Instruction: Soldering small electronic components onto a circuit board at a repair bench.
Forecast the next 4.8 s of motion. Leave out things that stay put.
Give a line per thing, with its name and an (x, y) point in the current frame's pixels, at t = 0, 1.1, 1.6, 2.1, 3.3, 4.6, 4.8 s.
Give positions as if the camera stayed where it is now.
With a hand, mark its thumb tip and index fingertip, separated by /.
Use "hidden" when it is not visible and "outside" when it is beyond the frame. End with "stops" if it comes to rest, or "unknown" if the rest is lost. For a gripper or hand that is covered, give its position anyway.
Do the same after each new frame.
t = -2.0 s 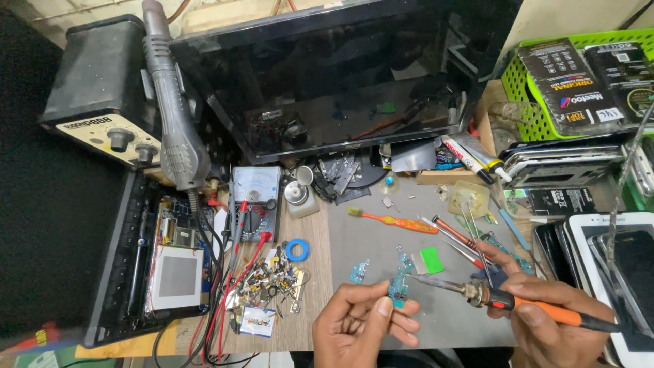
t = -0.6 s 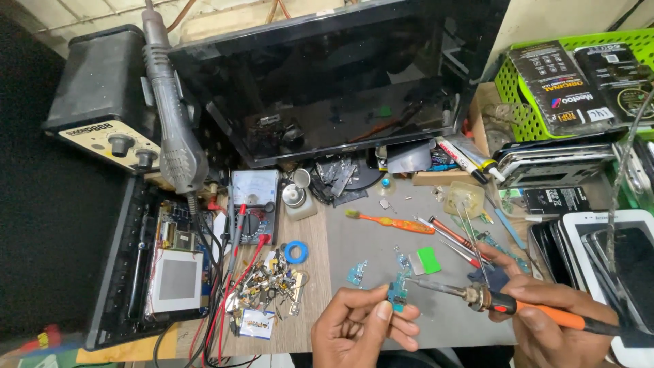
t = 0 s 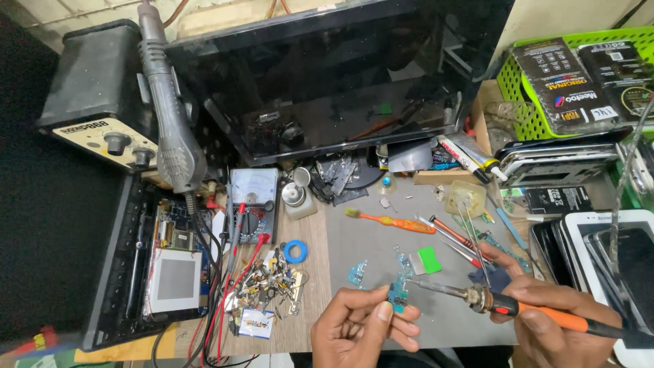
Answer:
orange and black soldering iron: (505, 306) (514, 317) (557, 309) (591, 304) (491, 298) (499, 301) (498, 300)
small teal circuit board: (398, 294) (399, 300) (393, 287) (388, 275) (393, 276) (397, 284) (396, 284)
right hand: (528, 302)/(517, 290) (539, 316)/(517, 295) (565, 318)/(530, 271) (568, 286)/(536, 238) (505, 301)/(481, 296) (513, 297)/(496, 287) (515, 301)/(504, 277)

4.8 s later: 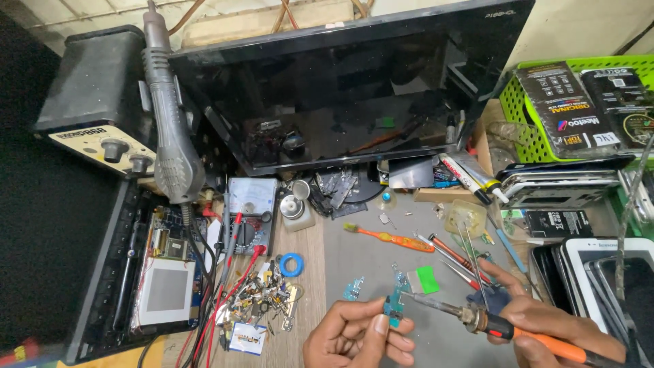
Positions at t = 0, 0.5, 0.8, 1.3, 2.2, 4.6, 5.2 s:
orange and black soldering iron: (499, 327) (502, 328) (502, 328) (503, 328) (503, 331) (577, 322) (555, 328)
small teal circuit board: (394, 305) (398, 305) (397, 305) (396, 306) (397, 309) (389, 297) (380, 288)
left hand: (385, 321)/(385, 302) (388, 324)/(388, 302) (387, 324)/(388, 301) (386, 322)/(388, 301) (386, 321)/(389, 305) (380, 307)/(386, 303) (369, 299)/(374, 291)
right hand: (517, 329)/(506, 304) (523, 324)/(509, 309) (524, 322)/(512, 314) (527, 323)/(513, 312) (527, 325)/(512, 315) (561, 323)/(556, 323) (538, 317)/(532, 319)

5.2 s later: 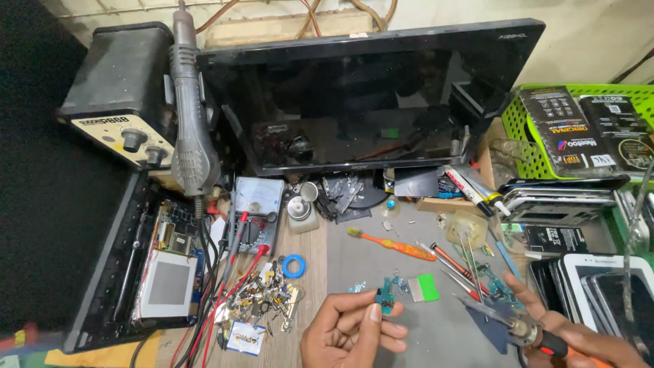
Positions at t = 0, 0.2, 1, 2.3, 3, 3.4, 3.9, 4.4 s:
orange and black soldering iron: (552, 346) (548, 343) (504, 342) (554, 335) (550, 334) (547, 335) (566, 356) (490, 340)
small teal circuit board: (385, 295) (385, 294) (389, 298) (373, 304) (382, 287) (380, 285) (382, 291) (357, 310)
left hand: (374, 305)/(379, 298) (376, 305)/(378, 297) (383, 312)/(381, 300) (378, 319)/(385, 309) (372, 303)/(370, 288) (371, 302)/(369, 289) (369, 304)/(373, 293) (350, 319)/(349, 317)
right hand: (536, 333)/(529, 336) (537, 321)/(512, 305) (520, 346)/(514, 324) (536, 316)/(505, 274) (566, 307)/(512, 285) (549, 330)/(527, 327) (589, 366)/(582, 354) (508, 349)/(503, 336)

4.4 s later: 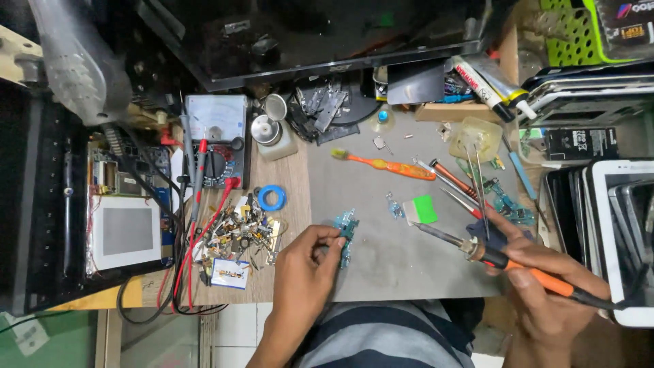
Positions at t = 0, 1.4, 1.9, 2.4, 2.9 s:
orange and black soldering iron: (495, 259) (483, 228) outside (616, 14) (615, 16)
right hand: (514, 267)/(511, 254) (506, 238)/(505, 223) outside outside/(643, 11) (642, 4)/(639, 13)

